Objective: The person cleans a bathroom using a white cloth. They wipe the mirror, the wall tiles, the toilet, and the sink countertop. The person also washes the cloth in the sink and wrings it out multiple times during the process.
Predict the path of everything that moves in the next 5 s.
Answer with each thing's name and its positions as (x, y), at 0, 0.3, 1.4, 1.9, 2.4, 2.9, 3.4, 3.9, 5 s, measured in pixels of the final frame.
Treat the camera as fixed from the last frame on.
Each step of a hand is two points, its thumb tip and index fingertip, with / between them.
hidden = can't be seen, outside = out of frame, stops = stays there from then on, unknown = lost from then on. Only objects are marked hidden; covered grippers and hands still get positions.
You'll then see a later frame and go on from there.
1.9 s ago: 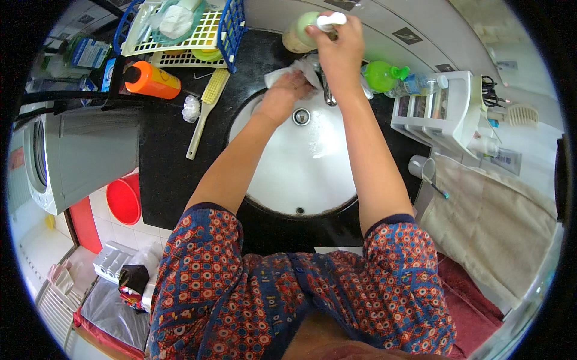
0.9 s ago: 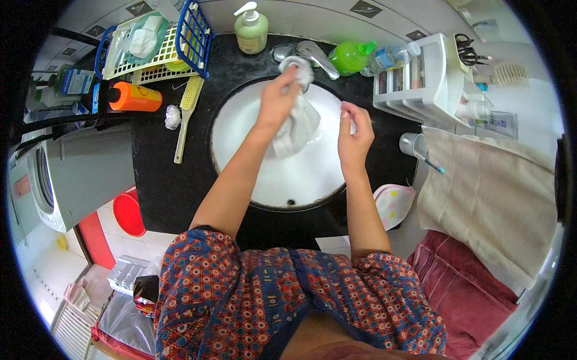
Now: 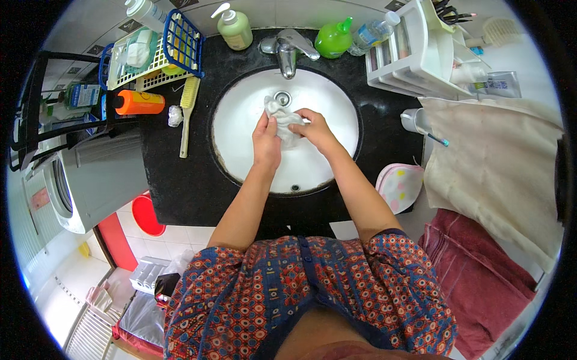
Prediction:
white cloth: (285, 121) (281, 102) (272, 100) (272, 99) (296, 106) (277, 99) (289, 100) (269, 104) (282, 129)
left hand: (275, 116)/(271, 105) (259, 117)/(255, 109) (253, 99)/(268, 103) (268, 93)/(280, 95) (281, 84)/(290, 89) (251, 92)/(252, 92) (287, 83)/(291, 83) (238, 91)/(241, 82) (267, 110)/(279, 113)
right hand: (290, 126)/(295, 110) (312, 61)/(312, 54) (269, 93)/(275, 86) (259, 106)/(266, 105) (297, 90)/(299, 87) (297, 95)/(299, 88) (290, 105)/(292, 82) (298, 97)/(305, 87) (275, 111)/(281, 112)

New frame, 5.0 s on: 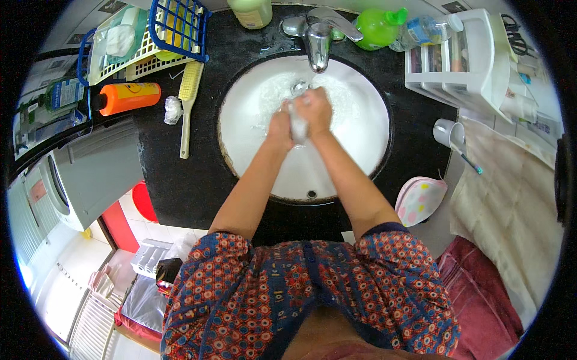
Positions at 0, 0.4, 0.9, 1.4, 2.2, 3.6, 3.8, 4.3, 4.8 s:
white cloth: (298, 123) (299, 114) (284, 100) (265, 123) (283, 93) (268, 146) (273, 165) (264, 162) (261, 134)
left hand: (281, 101)/(294, 103) (279, 89)/(285, 93) (264, 103)/(281, 103) (260, 105)/(274, 110) (272, 97)/(280, 89) (292, 130)/(287, 124) (299, 155)/(280, 155) (296, 158)/(271, 133) (284, 124)/(272, 106)
right hand: (291, 104)/(298, 104) (307, 91)/(312, 91) (282, 127)/(290, 117) (267, 124)/(275, 124) (275, 119)/(271, 110) (272, 188)/(276, 179) (285, 203)/(279, 194) (325, 150)/(322, 146) (303, 109)/(293, 113)

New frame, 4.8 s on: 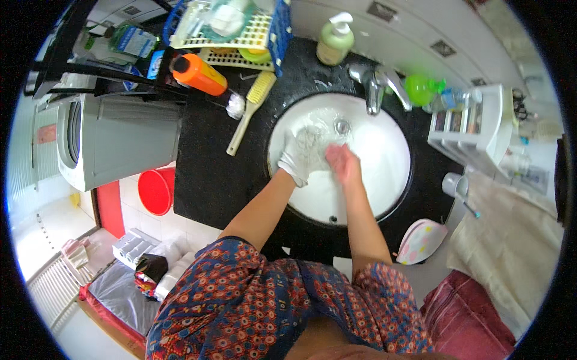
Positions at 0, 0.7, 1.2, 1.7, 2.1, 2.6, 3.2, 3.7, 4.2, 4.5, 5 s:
white cloth: (301, 155) (310, 164) (296, 160) (310, 177) (330, 175) (330, 161) (321, 167) (325, 167) (314, 164) (308, 162) (336, 148)
white soap bar: (227, 20) (224, 15) (304, 132) (339, 153) (357, 150) (303, 179) (326, 166) (342, 169) (331, 168) (349, 168) (323, 168)
left hand: (325, 152)/(317, 134) (314, 149)/(320, 141) (306, 139)/(316, 135) (342, 167)/(342, 156) (334, 153)/(347, 153) (344, 170)/(342, 156) (341, 162)/(344, 161) (347, 166)/(347, 158) (336, 173)/(339, 161) (319, 157)/(324, 154) (323, 153)/(336, 152)
right hand: (343, 144)/(333, 146) (234, 25)/(231, 5) (298, 132)/(304, 120) (333, 153)/(339, 151) (337, 151)/(343, 150) (306, 170)/(314, 165) (311, 165)/(321, 160) (332, 171)/(336, 165) (324, 167)/(331, 158) (340, 159)/(340, 151) (324, 163)/(332, 157)

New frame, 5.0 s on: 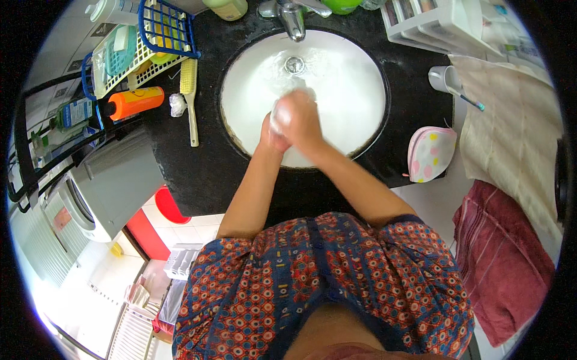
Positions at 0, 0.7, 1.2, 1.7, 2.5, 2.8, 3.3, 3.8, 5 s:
white cloth: (294, 90) (282, 137) (274, 130) (261, 136) (278, 132) (276, 116) (299, 105) (288, 128) (278, 120)
white soap bar: (283, 116) (289, 91) (292, 103) (267, 118) (299, 97) (311, 104) (280, 150) (288, 91) (288, 94)
left hand: (285, 101)/(299, 94) (273, 103)/(296, 96) (270, 100)/(290, 92) (271, 108)/(290, 101) (299, 117)/(296, 109) (303, 108)/(301, 98) (284, 97)/(299, 87) (277, 105)/(293, 97) (262, 99)/(279, 92)
right hand: (284, 111)/(289, 102) (284, 93)/(289, 86) (282, 106)/(291, 98) (259, 117)/(266, 111) (289, 103)/(296, 94) (296, 106)/(301, 100) (273, 144)/(274, 133) (284, 95)/(288, 86) (281, 96)/(286, 88)

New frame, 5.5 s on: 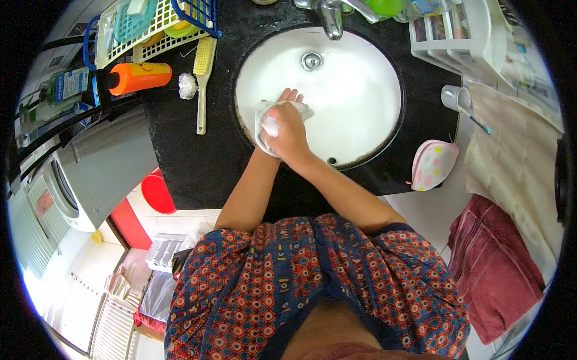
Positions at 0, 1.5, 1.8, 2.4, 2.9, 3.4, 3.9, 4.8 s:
white cloth: (273, 121) (297, 107) (292, 115) (306, 121) (291, 109) (284, 123) (319, 101) (304, 104)
white soap bar: (270, 126) (315, 78) (322, 84) (139, 13) (137, 13) stops
left hand: (280, 104)/(293, 90) (284, 102)/(297, 94) (282, 101)/(296, 93) (304, 113)/(310, 112) (276, 90)/(299, 87) (286, 89)/(302, 91) (303, 88)/(318, 87) (295, 93)/(306, 92)
right hand: (273, 112)/(278, 103) (304, 82)/(311, 79) (314, 85)/(318, 78) (132, 8)/outside (283, 136)/(286, 114) (289, 108)/(299, 96) (318, 95)/(330, 87) (304, 96)/(314, 94)

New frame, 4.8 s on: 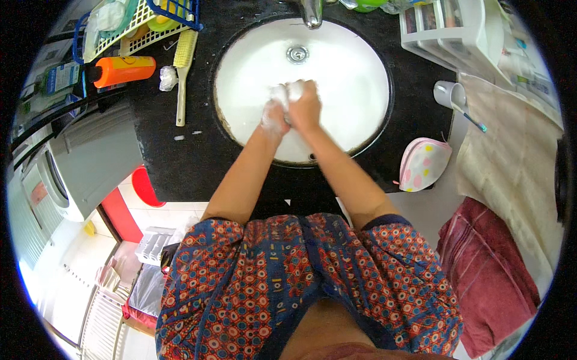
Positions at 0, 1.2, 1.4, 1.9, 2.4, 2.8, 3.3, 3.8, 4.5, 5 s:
white cloth: (285, 97) (278, 92) (296, 99) (280, 93) (293, 99) (298, 98) (296, 94) (300, 94) (286, 93) (272, 97)
left hand: (276, 86)/(289, 85) (266, 78)/(288, 80) (286, 81)/(298, 82) (266, 78)/(289, 80) (282, 80)/(295, 81) (288, 81)/(302, 83) (277, 71)/(296, 76) (283, 85)/(291, 88) (280, 80)/(295, 80) (269, 85)/(287, 82)
right hand: (285, 90)/(296, 88) (262, 116)/(273, 105) (302, 74)/(310, 75) (282, 86)/(291, 84) (296, 75)/(304, 74) (304, 71)/(309, 77) (305, 88)/(306, 89) (297, 98)/(307, 86) (285, 92)/(294, 90) (261, 102)/(267, 97)

